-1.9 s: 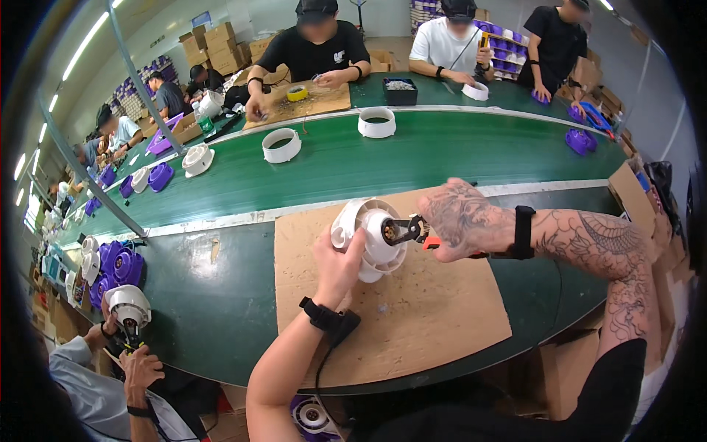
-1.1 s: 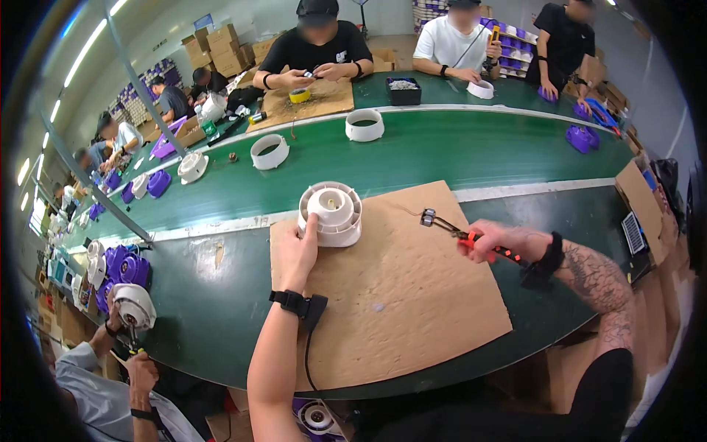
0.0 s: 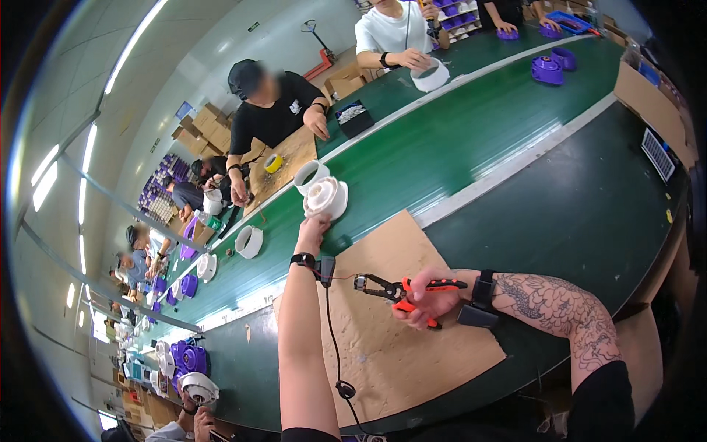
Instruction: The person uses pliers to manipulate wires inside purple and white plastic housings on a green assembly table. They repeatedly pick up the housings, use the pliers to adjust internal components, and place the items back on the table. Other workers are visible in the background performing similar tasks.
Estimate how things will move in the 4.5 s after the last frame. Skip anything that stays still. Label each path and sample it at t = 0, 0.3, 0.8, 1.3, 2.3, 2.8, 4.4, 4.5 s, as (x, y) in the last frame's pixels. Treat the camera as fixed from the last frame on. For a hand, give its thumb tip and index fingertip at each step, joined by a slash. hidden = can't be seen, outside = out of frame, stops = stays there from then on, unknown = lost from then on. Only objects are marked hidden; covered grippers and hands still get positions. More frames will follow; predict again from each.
red and black pliers: (402, 292) (401, 289) (409, 281) (400, 291) (407, 283) (394, 293) (389, 293) (388, 294)
white plastic housing: (325, 198) (256, 165) stops
small motor with wire: (360, 283) (363, 277) (361, 255) (314, 225) (211, 277) stops
left hand: (324, 215)/(327, 215) (349, 226)/(351, 204) (364, 260)/(370, 248) (326, 228)/(311, 225) (380, 243)/(381, 241) (360, 252)/(361, 251) stops
right hand: (415, 297)/(405, 317) (416, 297)/(404, 317) (425, 290)/(406, 308) (419, 297)/(402, 318) (431, 288)/(407, 308) (407, 304)/(391, 322) stops

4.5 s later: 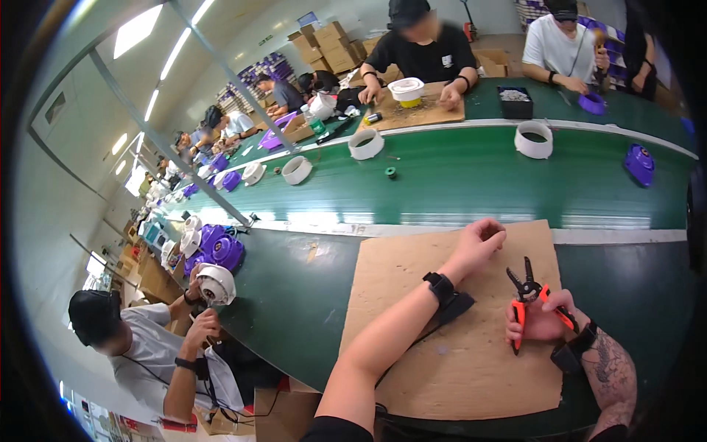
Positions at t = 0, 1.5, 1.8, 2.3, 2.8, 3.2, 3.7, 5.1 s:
red and black pliers: (530, 293) (531, 301) (575, 241) (604, 196) (606, 184) (597, 185) (517, 279) (518, 318)
purple plastic housing: (638, 165) (638, 165) (638, 165) (638, 165) (600, 145) (580, 149) (413, 248) (446, 240)
small motor with wire: hidden (623, 143) (623, 143) (623, 143) (604, 144) (589, 146) (465, 223) (441, 233)
left hand: (506, 234)/(505, 232) (506, 233)/(505, 232) (509, 234)/(509, 233) (505, 230)/(505, 231) (508, 231)/(508, 232) (511, 229)/(512, 230) (490, 210)/(498, 207) (502, 220)/(507, 208)
right hand: (550, 308)/(515, 320) (543, 322)/(520, 322) (564, 261)/(568, 241) (603, 205)/(612, 189) (605, 191)/(612, 176) (593, 194)/(601, 177) (523, 302)/(524, 264) (508, 350)/(506, 332)

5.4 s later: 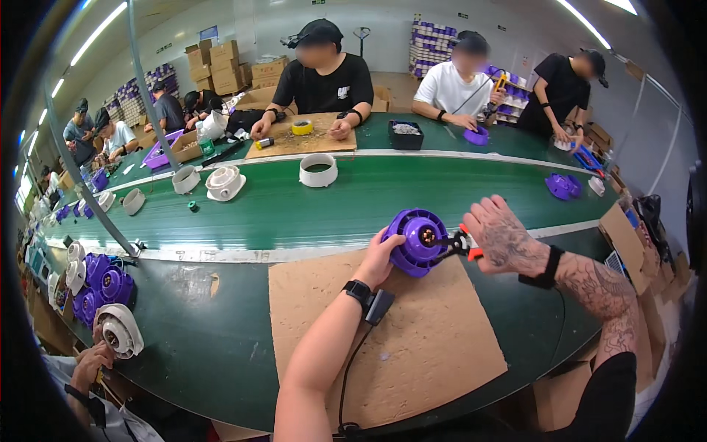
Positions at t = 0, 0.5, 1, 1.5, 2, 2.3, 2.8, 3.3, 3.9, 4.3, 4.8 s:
red and black pliers: (458, 243) (448, 229) (452, 228) (472, 221) (462, 263) (440, 271) stops
purple plastic housing: (416, 241) (417, 244) (418, 240) (399, 224) (386, 223) (370, 212) (414, 176) stops
small motor with wire: (428, 235) (429, 237) (431, 233) (443, 218) (443, 235) (418, 246) (404, 251) (322, 232) (253, 219) stops
left hand: (402, 236)/(405, 225) (404, 236)/(406, 225) (410, 234)/(407, 220) (395, 224)/(386, 216) (365, 214)/(356, 234) (343, 212)/(338, 224) (405, 257)/(412, 227) (347, 230)/(338, 226) (381, 237)/(372, 234) (398, 247)/(393, 248) (394, 246)/(391, 246)
right hand: (486, 252)/(476, 228) (470, 227)/(459, 205) (470, 242)/(469, 217) (487, 241)/(495, 225) (480, 283)/(461, 280) (462, 284)/(440, 293) (460, 286)/(438, 296) (454, 286)/(434, 295) (452, 288)/(432, 296) (450, 286)/(431, 295) (445, 287)/(429, 295)

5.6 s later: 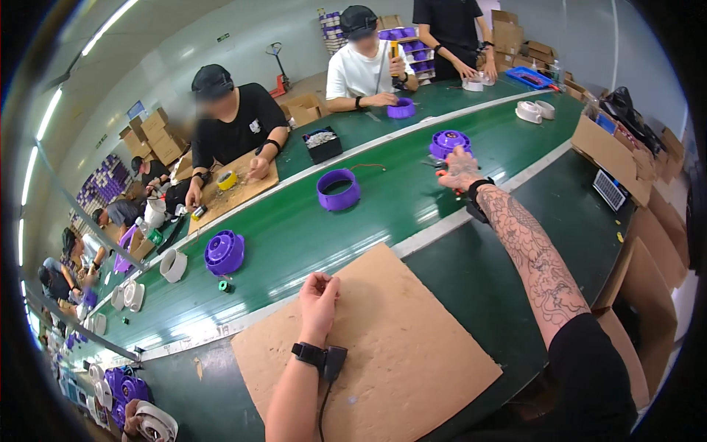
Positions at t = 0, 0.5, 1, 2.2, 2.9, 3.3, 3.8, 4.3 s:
red and black pliers: (442, 168) (440, 173) (384, 306) (380, 258) (390, 253) (379, 250) (379, 251) (392, 250)
purple plastic housing: (450, 146) (441, 153) (351, 264) (346, 277) (337, 267) (332, 268) (328, 271) (336, 263)
small motor with wire: (451, 136) (443, 144) (342, 254) (346, 281) (343, 281) (330, 279) (324, 286) (333, 280)
left hand: (337, 277)/(332, 280) (339, 277)/(334, 280) (329, 263)/(342, 267) (336, 270)/(327, 263) (346, 270)/(326, 270) (335, 268)/(317, 268) (337, 270)/(317, 270) (340, 264)/(321, 269)
right hand: (445, 180)/(452, 163) (440, 183)/(446, 169) (400, 313)/(382, 290) (408, 256)/(389, 236) (416, 266)/(411, 243) (406, 257)/(391, 232) (404, 265)/(400, 240) (412, 260)/(416, 238)

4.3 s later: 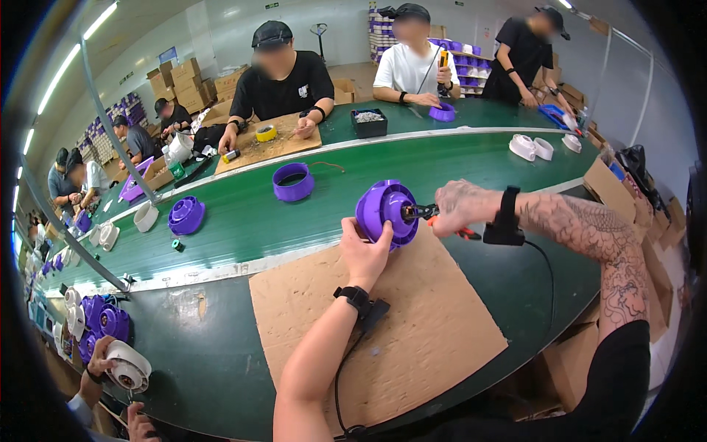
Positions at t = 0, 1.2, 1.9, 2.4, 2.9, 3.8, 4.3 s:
red and black pliers: (434, 214) (399, 248) (390, 252) (391, 250) (391, 253) (390, 274) (388, 274)
purple plastic housing: (387, 214) (205, 195) stops
small motor with wire: (409, 211) (364, 234) (265, 226) (203, 216) stops
left hand: (383, 220)/(361, 223) (362, 233)/(366, 225) (288, 224)/(273, 222) (351, 234)/(351, 237) (356, 232)/(352, 234) (342, 221)/(341, 223) (340, 220)/(340, 223)
right hand: (450, 225)/(455, 209) (416, 257)/(398, 270) (399, 261)/(387, 274) (405, 258)/(387, 273) (402, 262)/(388, 276) (401, 283)/(391, 300) (399, 283)/(391, 298)

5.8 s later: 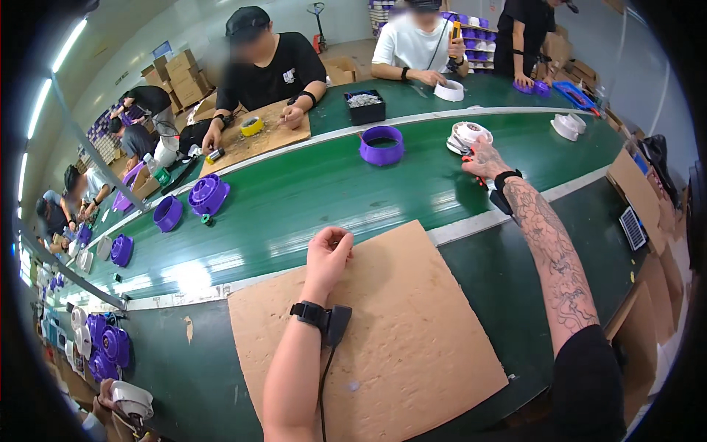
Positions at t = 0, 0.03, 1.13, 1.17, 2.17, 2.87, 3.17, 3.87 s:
red and black pliers: (471, 159) (468, 158) (452, 244) (452, 244) (437, 241) (442, 251) (407, 276) (405, 265)
white plastic housing: (470, 138) (466, 138) (393, 272) (392, 274) (373, 256) (312, 236) (308, 239) (367, 164)
small motor with wire: (473, 127) (470, 127) (407, 280) (407, 280) (397, 258) (354, 302) (354, 302) (357, 297)
left hand: (349, 235)/(349, 237) (350, 235)/(350, 237) (389, 249)/(385, 225) (388, 248)/(385, 227) (374, 231)/(351, 226) (302, 217)/(294, 223) (287, 226)/(277, 240) (368, 298)/(341, 292)
right hand: (465, 166)/(474, 152) (463, 165)/(471, 151) (483, 246)/(468, 226) (481, 245)/(466, 227) (456, 256)/(465, 233) (448, 272)/(457, 243) (408, 304)/(409, 280) (425, 275)/(396, 289)

